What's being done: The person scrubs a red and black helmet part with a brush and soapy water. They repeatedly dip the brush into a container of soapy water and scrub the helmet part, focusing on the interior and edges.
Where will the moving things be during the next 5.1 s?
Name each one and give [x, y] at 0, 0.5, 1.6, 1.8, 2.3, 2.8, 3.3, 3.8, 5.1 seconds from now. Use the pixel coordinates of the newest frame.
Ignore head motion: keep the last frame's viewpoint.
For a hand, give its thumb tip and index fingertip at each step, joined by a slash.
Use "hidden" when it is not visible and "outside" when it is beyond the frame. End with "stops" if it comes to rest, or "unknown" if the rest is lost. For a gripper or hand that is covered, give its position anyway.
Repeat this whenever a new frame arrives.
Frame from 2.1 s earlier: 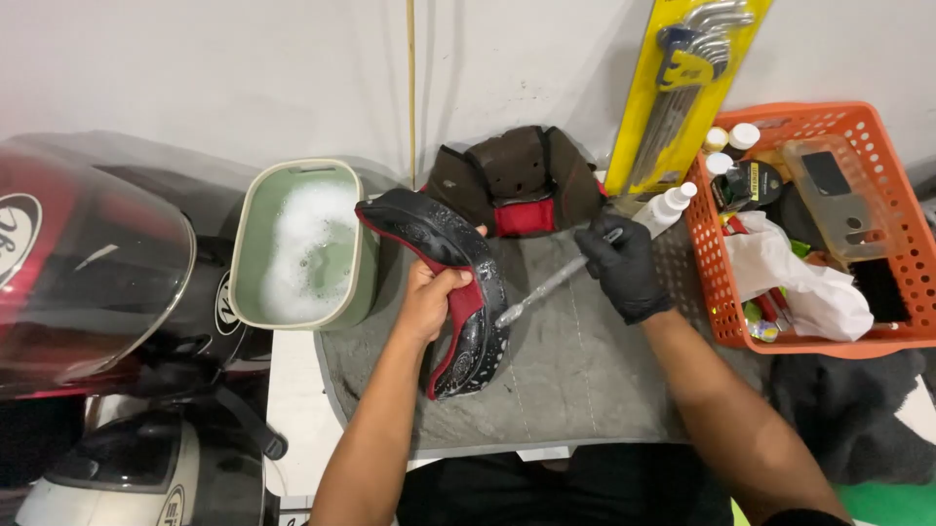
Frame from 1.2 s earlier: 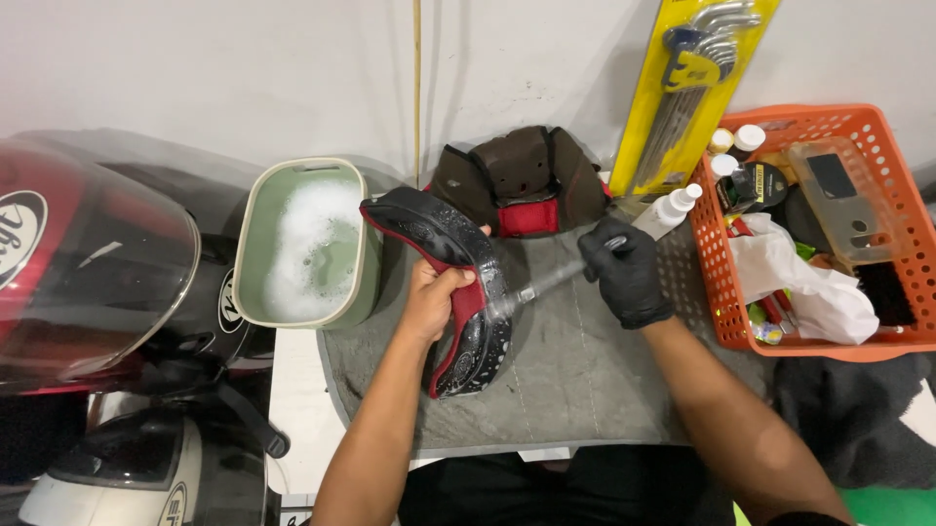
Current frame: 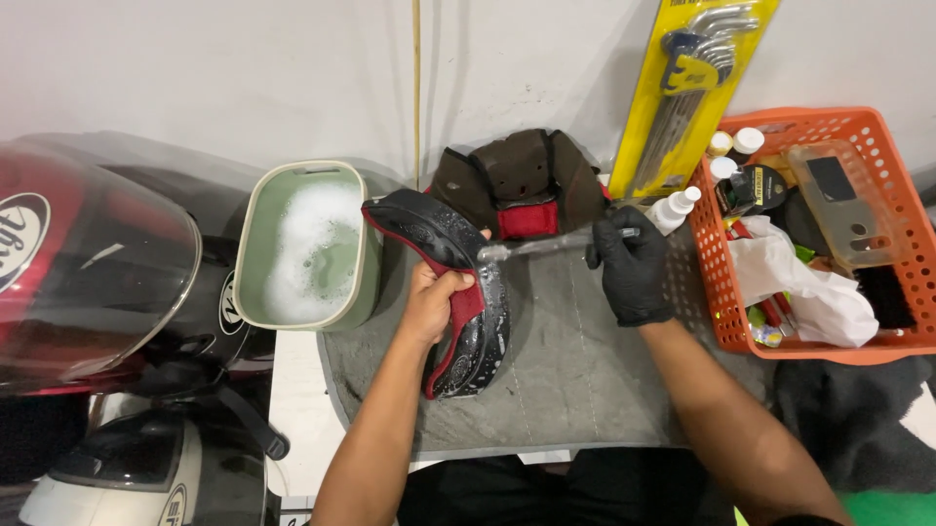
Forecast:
clear toothbrush: [557, 243] [557, 264] [557, 268] [559, 279] [567, 258] [562, 273] [565, 275] [570, 284] [517, 320]
left hand: [479, 272]/[481, 247] [479, 268]/[481, 246] [482, 271]/[484, 253] [480, 268]/[481, 252] [469, 277]/[476, 241] [476, 270]/[478, 247] [468, 276]/[476, 240] [469, 277]/[477, 239] [484, 274]/[484, 273]
right hand: [597, 216]/[601, 239] [591, 223]/[599, 246] [576, 225]/[590, 247] [570, 230]/[587, 248] [609, 207]/[614, 235] [590, 228]/[597, 244] [567, 234]/[583, 253] [589, 227]/[598, 257] [519, 299]/[535, 302]

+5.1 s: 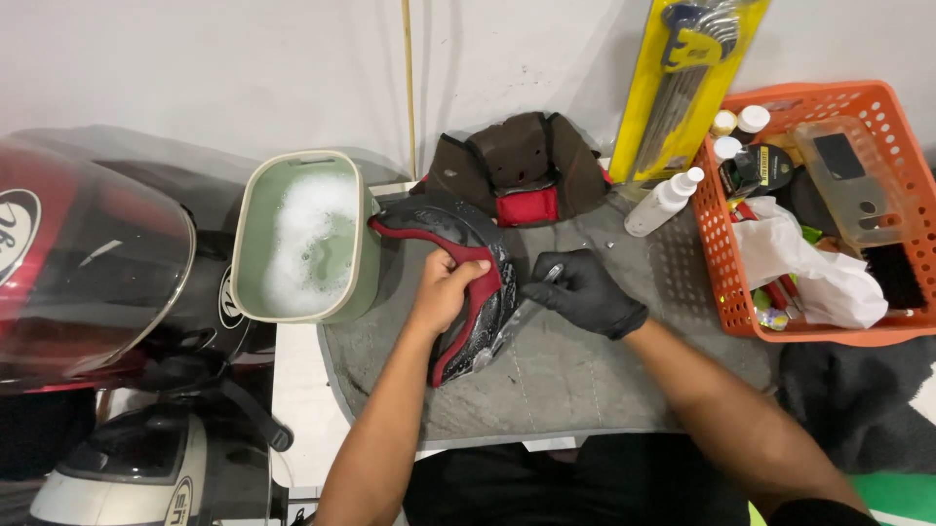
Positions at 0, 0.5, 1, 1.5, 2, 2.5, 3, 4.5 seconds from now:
red and black helmet neck pad: [491, 272] [495, 273] [499, 271] [496, 254] stops
clear toothbrush: [519, 310] [501, 316] [505, 317] [507, 316] [501, 315] [513, 309] [558, 255] [509, 322]
right hand: [520, 288]/[537, 291] [504, 299]/[519, 298] [511, 304]/[520, 302] [523, 283]/[536, 296] [515, 287]/[527, 299] [525, 276]/[537, 289] [588, 213]/[592, 233] [525, 300]/[535, 308]

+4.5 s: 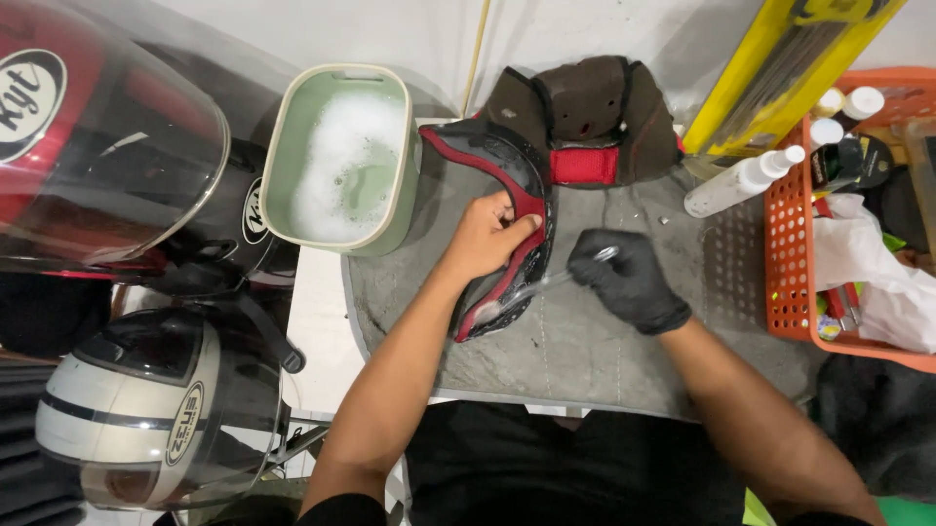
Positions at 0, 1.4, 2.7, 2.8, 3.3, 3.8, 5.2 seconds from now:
red and black helmet neck pad: [534, 206] [539, 219] [529, 241] [536, 243] [533, 245] [529, 237] [542, 211]
clear toothbrush: [544, 283] [560, 265] [415, 186] [349, 160] [333, 137] hidden [606, 141]
left hand: [526, 218]/[529, 218] [533, 217]/[528, 215] [535, 202]/[534, 196] [538, 201]/[539, 196] [538, 198]/[544, 188] [531, 205]/[520, 205] [529, 212]/[528, 199]
right hand: [566, 264]/[574, 273] [590, 225]/[600, 248] [452, 173]/[449, 161] [363, 165]/[357, 143] [314, 123]/[324, 117] [334, 123]/[347, 106] [640, 166]/[645, 159]

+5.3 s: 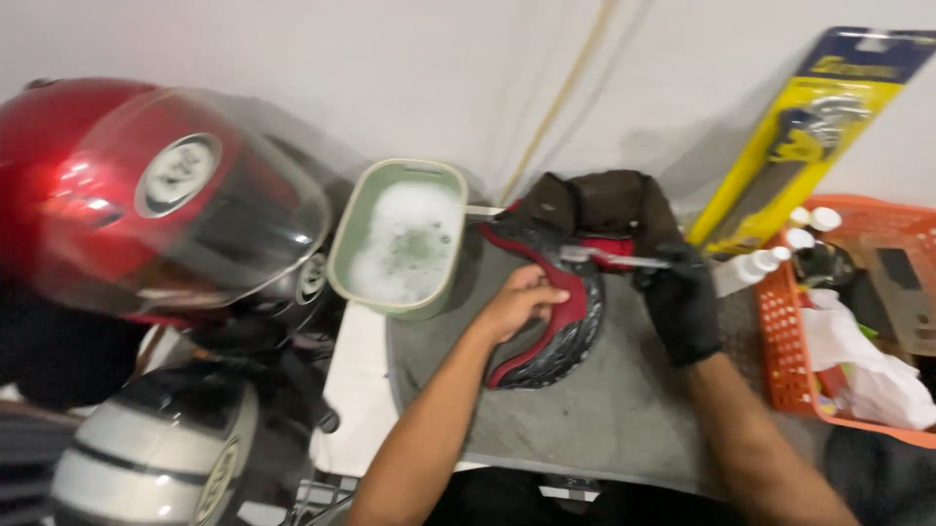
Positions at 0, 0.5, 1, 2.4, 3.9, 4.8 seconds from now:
red and black helmet neck pad: [578, 297] [572, 309] [563, 313] [540, 299] [560, 328] [556, 317]
clear toothbrush: [617, 260] [611, 294] [612, 287] [624, 290] [639, 280] [634, 298]
left hand: [568, 294]/[567, 281] [551, 309]/[554, 297] [526, 272]/[535, 303] [518, 249]/[540, 248] [548, 338]/[564, 299] [540, 319]/[547, 282]
right hand: [656, 264]/[661, 258] [649, 281]/[642, 278] [641, 277]/[637, 275] [662, 285]/[656, 282] [682, 276]/[676, 277] [683, 282]/[672, 285]

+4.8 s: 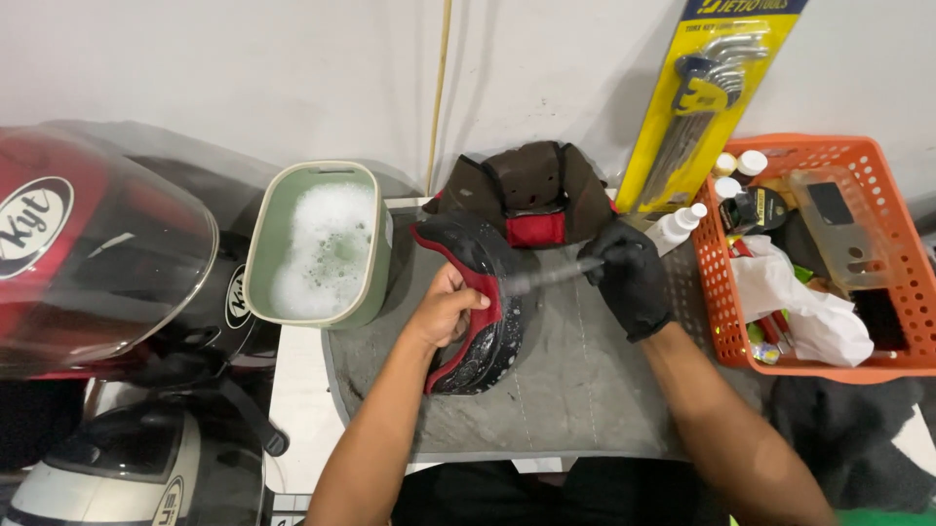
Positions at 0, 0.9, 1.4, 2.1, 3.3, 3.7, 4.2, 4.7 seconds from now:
clear toothbrush: [560, 273] [560, 255] [560, 254] [562, 263] [564, 253] [563, 260] [572, 273] [563, 252]
left hand: [482, 304]/[485, 265] [477, 291]/[477, 252] [475, 290]/[475, 252] [483, 287]/[478, 253] [480, 285]/[476, 251] [481, 290]/[477, 256] [489, 304]/[492, 264] [489, 299]/[490, 259]

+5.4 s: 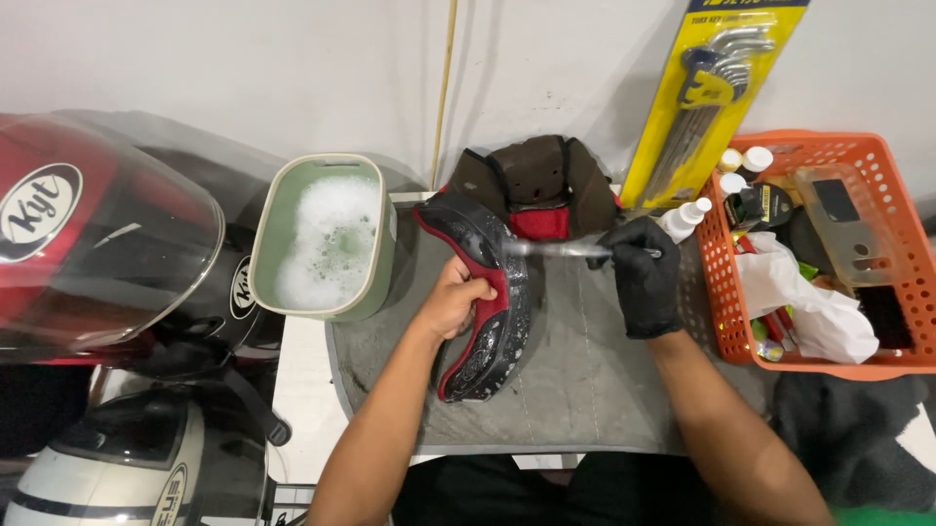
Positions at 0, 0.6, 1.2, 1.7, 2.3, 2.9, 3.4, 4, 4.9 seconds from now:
red and black helmet neck pad: [505, 291] [503, 310] [513, 284] [509, 294] [492, 289] stops
clear toothbrush: [578, 250] [358, 239] [379, 197] [572, 224] [564, 250] [567, 283] [570, 284] [561, 252] [560, 262]
left hand: [491, 295]/[495, 258] [495, 261]/[499, 243] [499, 281]/[506, 250] [492, 304]/[499, 266] [481, 296]/[485, 259] [476, 291]/[477, 256] stops
right hand: [612, 244]/[605, 240] [384, 233]/[367, 230] [411, 198]/[407, 185] [618, 219]/[617, 214] [595, 254]/[591, 253] [593, 268]/[584, 266] [592, 272]/[584, 264] [593, 254]/[587, 251] [585, 260]/[582, 254]

